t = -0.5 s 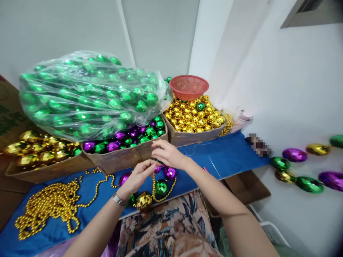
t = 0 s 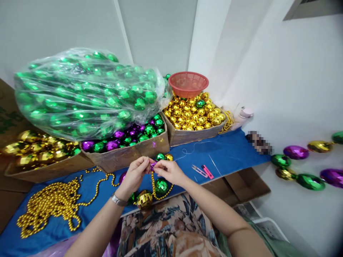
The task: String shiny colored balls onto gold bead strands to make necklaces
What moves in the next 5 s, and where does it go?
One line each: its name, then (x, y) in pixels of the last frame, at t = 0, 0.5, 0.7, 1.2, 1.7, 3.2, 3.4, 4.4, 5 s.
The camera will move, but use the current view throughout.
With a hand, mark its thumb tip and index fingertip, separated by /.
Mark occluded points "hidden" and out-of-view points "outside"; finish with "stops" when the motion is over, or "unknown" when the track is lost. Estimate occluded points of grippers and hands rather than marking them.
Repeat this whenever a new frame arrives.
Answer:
necklace of purple, green and gold balls: (153, 183) (151, 184) (153, 184) (151, 183) (155, 181) (160, 182) (163, 181) (157, 180) (157, 180)
pink thread snips: (199, 171) (199, 171) (199, 171) (199, 171) (199, 171) (199, 171) (199, 171) (178, 162) (175, 163)
left hand: (150, 159)/(153, 163) (152, 163)/(153, 170) (148, 160)/(151, 164) (145, 163)/(145, 167) (141, 161)/(140, 168) (173, 171)/(178, 165) (175, 171)/(180, 164) (169, 170)/(172, 154) (169, 169)/(173, 154)
right hand: (155, 170)/(153, 170) (151, 168)/(148, 171) (154, 163)/(151, 164) (168, 156)/(168, 158) (175, 151)/(177, 156) (185, 136)/(184, 142) (191, 136)/(187, 142) (179, 164)/(177, 165) (178, 163)/(175, 165)

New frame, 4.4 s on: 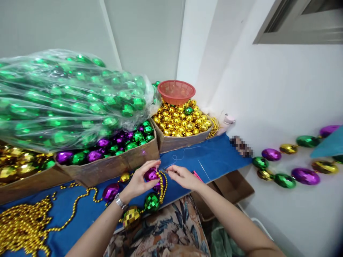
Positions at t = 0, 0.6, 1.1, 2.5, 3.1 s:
pink thread snips: (167, 171) (164, 172) (178, 175) hidden (180, 175)
pink lighter: (197, 176) (197, 176) (197, 176) (167, 168) (184, 168)
left hand: (158, 180)/(160, 163) (158, 179)/(162, 162) (155, 174)/(152, 153) (160, 183)/(161, 156) (161, 166)/(157, 139)
right hand: (168, 172)/(166, 174) (167, 171)/(164, 174) (181, 176)/(180, 170) (161, 168)/(168, 169) (173, 167)/(174, 168)

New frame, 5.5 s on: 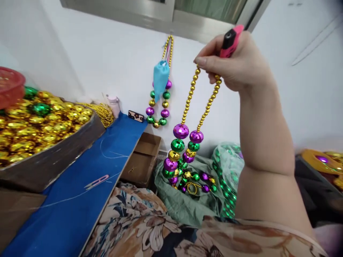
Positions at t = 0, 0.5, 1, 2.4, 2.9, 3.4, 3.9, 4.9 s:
necklace of purple, green and gold balls: (188, 139) (198, 163) (176, 187) stops
pink lighter: (232, 41) (237, 124) (171, 169) (93, 174) stops
thin white thread: (59, 201) (59, 201) (59, 201) (59, 201) (59, 201) (46, 217) (48, 231) (71, 210)
right hand: (199, 64)/(199, 65) (222, 130)/(223, 130) (165, 169)/(168, 169) (120, 183)/(123, 183) (98, 181)/(99, 179) (44, 220)/(32, 226) (57, 239)/(69, 237) (108, 190)/(112, 195)

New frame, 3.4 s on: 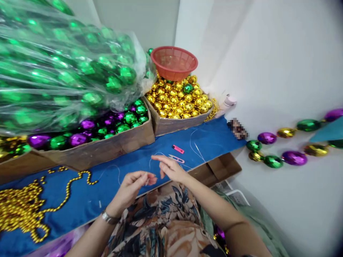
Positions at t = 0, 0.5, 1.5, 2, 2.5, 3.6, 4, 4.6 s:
long gold bead strand: (23, 208) (23, 208) (23, 208) (23, 208) (23, 208) (23, 208) outside outside
thin white thread: (155, 157) (153, 167) (165, 168) (171, 168) (164, 169) (128, 157) (131, 159) (133, 164)
left hand: (147, 175)/(152, 177) (148, 175)/(150, 176) (203, 156)/(204, 158) (162, 145)/(163, 143) (117, 184)/(125, 179) (122, 158)/(127, 155) (126, 160)/(129, 164) (128, 164)/(130, 169)
right hand: (160, 164)/(153, 160) (160, 185)/(161, 188) (200, 191)/(195, 194) (188, 184)/(186, 189) (162, 185)/(160, 189) (122, 159)/(121, 158) (126, 157)/(126, 157) (134, 163)/(125, 160)

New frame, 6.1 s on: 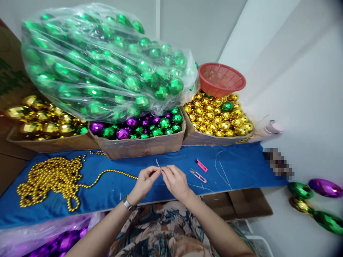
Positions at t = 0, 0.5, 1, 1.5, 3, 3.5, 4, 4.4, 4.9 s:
long gold bead strand: (54, 178) (54, 177) (53, 178) (60, 179) (102, 145) (100, 193) (96, 185) (59, 182) (59, 178)
thin white thread: (161, 170) (162, 169) (163, 169) hidden hidden hidden hidden hidden (182, 168)
left hand: (161, 170)/(162, 174) (161, 171)/(162, 174) (160, 170)/(161, 172) (154, 173)/(156, 171) outside (89, 195)/(88, 195) (91, 167)/(93, 166) (143, 167)/(145, 162) (174, 174)/(171, 178)
right hand: (164, 172)/(161, 170) (164, 172)/(163, 174) (178, 156)/(177, 159) (160, 171)/(157, 169) unknown

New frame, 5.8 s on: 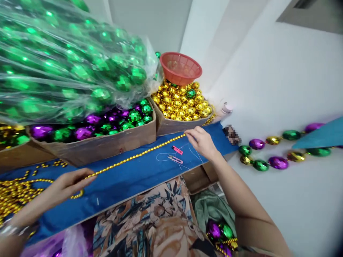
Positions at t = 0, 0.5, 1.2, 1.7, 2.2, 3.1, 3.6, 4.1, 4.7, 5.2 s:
pink thread snips: (175, 159) (175, 159) (175, 159) (175, 159) (175, 159) (175, 159) (175, 159) (175, 159) (152, 155) (142, 155)
long gold bead strand: (70, 182) (80, 192) (30, 200) (11, 208) (16, 205) outside outside outside outside outside
short gold bead strand: hidden hidden hidden hidden hidden (130, 163) (151, 152) (178, 140) stops
left hand: (97, 178)/(96, 180) (97, 202)/(99, 202) (101, 201)/(101, 201) (95, 203)/(95, 204) (93, 204)/(94, 206) (100, 171)/(97, 176) (46, 188)/(45, 191) unknown
right hand: (186, 136)/(183, 135) (184, 166)/(183, 167) (183, 167)/(183, 169) (182, 168)/(183, 169) (182, 167)/(183, 169) (149, 149)/(147, 149) (158, 146)/(156, 148) (182, 149)/(181, 147) (156, 158)/(152, 152) (144, 157)/(145, 153)

